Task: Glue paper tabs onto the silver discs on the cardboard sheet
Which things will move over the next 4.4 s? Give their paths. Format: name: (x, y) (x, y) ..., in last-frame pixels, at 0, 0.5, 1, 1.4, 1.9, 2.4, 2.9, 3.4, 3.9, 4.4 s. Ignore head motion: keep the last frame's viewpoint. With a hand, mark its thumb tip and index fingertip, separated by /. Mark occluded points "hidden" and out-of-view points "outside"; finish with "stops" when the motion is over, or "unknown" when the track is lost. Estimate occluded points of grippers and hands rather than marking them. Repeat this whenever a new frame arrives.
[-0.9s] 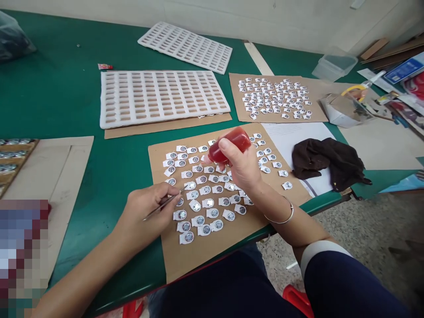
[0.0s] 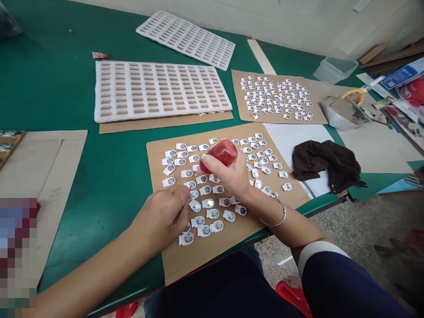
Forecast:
red glue squeeze bottle: (219, 156) (202, 169) (200, 171) (201, 171) (200, 171) (201, 170) (202, 167) (205, 166) (205, 168) (220, 158)
metal tweezers: (180, 212) (196, 226) (196, 226) (196, 226) (196, 225) (195, 225) (194, 224) (189, 222) (183, 220) (166, 196)
left hand: (186, 201)/(189, 206) (190, 210)/(196, 215) (188, 211)/(196, 215) (188, 212)/(195, 216) (186, 213)/(195, 216) (186, 213)/(195, 216) (187, 213)/(195, 215) (184, 211)/(191, 216) (185, 207)/(187, 214) (183, 193)/(180, 196)
right hand: (200, 158)/(207, 156) (181, 180)/(193, 170) (180, 182)/(192, 172) (181, 182)/(191, 171) (180, 182)/(192, 171) (182, 181)/(192, 171) (183, 177)/(193, 168) (186, 174)/(195, 166) (187, 176)/(196, 168) (197, 166)/(208, 149)

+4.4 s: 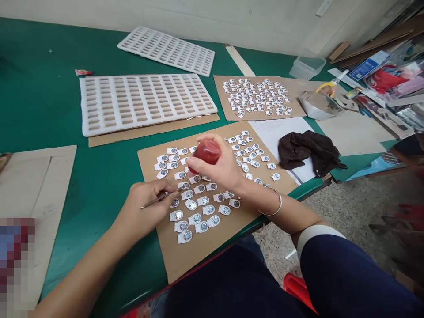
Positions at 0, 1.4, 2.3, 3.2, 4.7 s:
red glue squeeze bottle: (205, 155) (207, 175) (207, 178) (208, 178) (204, 181)
right hand: (185, 163)/(195, 148) (195, 179)/(202, 173) (195, 182)/(201, 176) (195, 182)/(201, 176) (192, 185)/(198, 177)

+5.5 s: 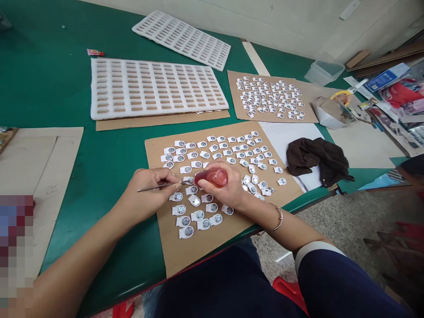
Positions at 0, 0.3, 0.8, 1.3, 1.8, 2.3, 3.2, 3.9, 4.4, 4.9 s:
red glue squeeze bottle: (212, 178) (234, 159) (247, 139) (224, 161) (210, 171) (204, 175) (204, 173) (207, 170) (208, 171) (222, 165)
metal tweezers: (160, 186) (161, 186) (163, 221) (177, 224) (193, 230) (194, 231) (193, 230) (193, 229) (193, 229) (177, 215)
left hand: (182, 184)/(179, 186) (184, 184)/(179, 186) (181, 205)/(181, 203) (186, 211)/(193, 208) (191, 219)/(198, 218) (192, 218)/(197, 221) (191, 219)/(198, 220) (191, 219)/(198, 215) (192, 218)/(199, 215) (189, 204)/(187, 212)
right hand: (199, 183)/(206, 174) (231, 154)/(229, 152) (243, 140)/(240, 128) (215, 159)/(219, 152) (191, 180)/(204, 167) (186, 184)/(196, 172) (187, 182)/(196, 170) (189, 179)/(198, 166) (190, 180)/(200, 167) (203, 173)/(212, 155)

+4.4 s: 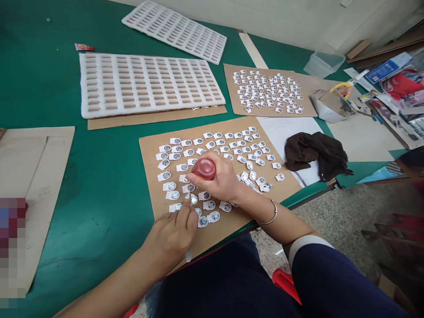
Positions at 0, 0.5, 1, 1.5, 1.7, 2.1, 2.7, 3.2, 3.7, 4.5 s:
red glue squeeze bottle: (203, 169) (217, 163) (217, 177) (213, 180) (213, 180) (214, 180) (213, 179) (214, 178) stops
metal tweezers: (189, 228) (172, 214) (163, 191) (161, 191) stops
left hand: (188, 217)/(195, 214) (185, 203)/(183, 211) (184, 191)/(180, 196) stops
right hand: (185, 178)/(194, 165) (197, 172)/(207, 152) (204, 185)/(210, 172) (198, 191)/(204, 175) (198, 191)/(205, 176) (199, 190)/(206, 175) (198, 189)/(205, 176) (199, 190)/(206, 176) (201, 186)/(208, 174) (202, 185)/(209, 173)

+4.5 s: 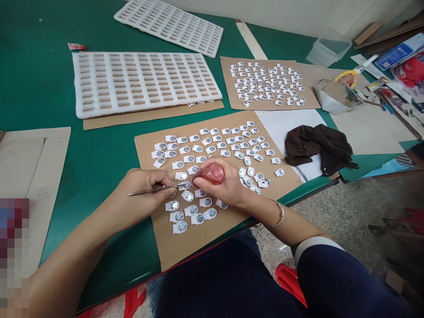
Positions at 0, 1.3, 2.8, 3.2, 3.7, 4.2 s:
red glue squeeze bottle: (209, 174) (210, 173) (257, 143) (291, 124) (284, 122) (308, 107)
metal tweezers: (152, 191) (153, 191) hidden (104, 236) (104, 229) (129, 208)
right hand: (194, 182)/(202, 170) (195, 180)/(202, 167) (262, 134)/(252, 134) (299, 113)/(297, 121) (288, 112)/(289, 117) (334, 88)/(309, 100)

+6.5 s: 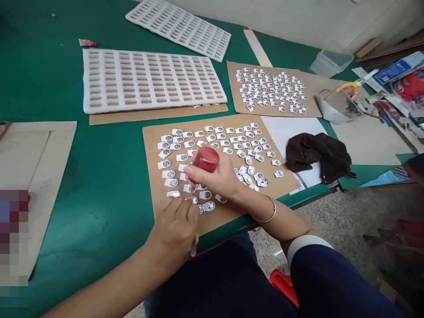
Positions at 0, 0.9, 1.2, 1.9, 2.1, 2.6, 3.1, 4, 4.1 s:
red glue squeeze bottle: (204, 163) (194, 170) (195, 168) (196, 166) (196, 166) (197, 165) (198, 167) (209, 177) (213, 177)
metal tweezers: (193, 226) (194, 229) (194, 229) (193, 228) (192, 228) (192, 228) (183, 227) (164, 199) (164, 197)
left hand: (191, 214)/(197, 222) (193, 213)/(196, 218) (191, 214)/(196, 217) (192, 213)/(199, 218) (192, 213)/(197, 218) (190, 214)/(195, 223) (189, 211)/(192, 218) (184, 194)/(179, 201) (183, 193)/(179, 199)
right hand: (181, 174)/(193, 169) (172, 183)/(183, 174) (172, 179)/(183, 172) (174, 176)/(183, 169) (175, 176)/(182, 168) (175, 176)/(183, 165) (178, 176)/(185, 166) (187, 188)/(198, 176) (193, 186)/(204, 176)

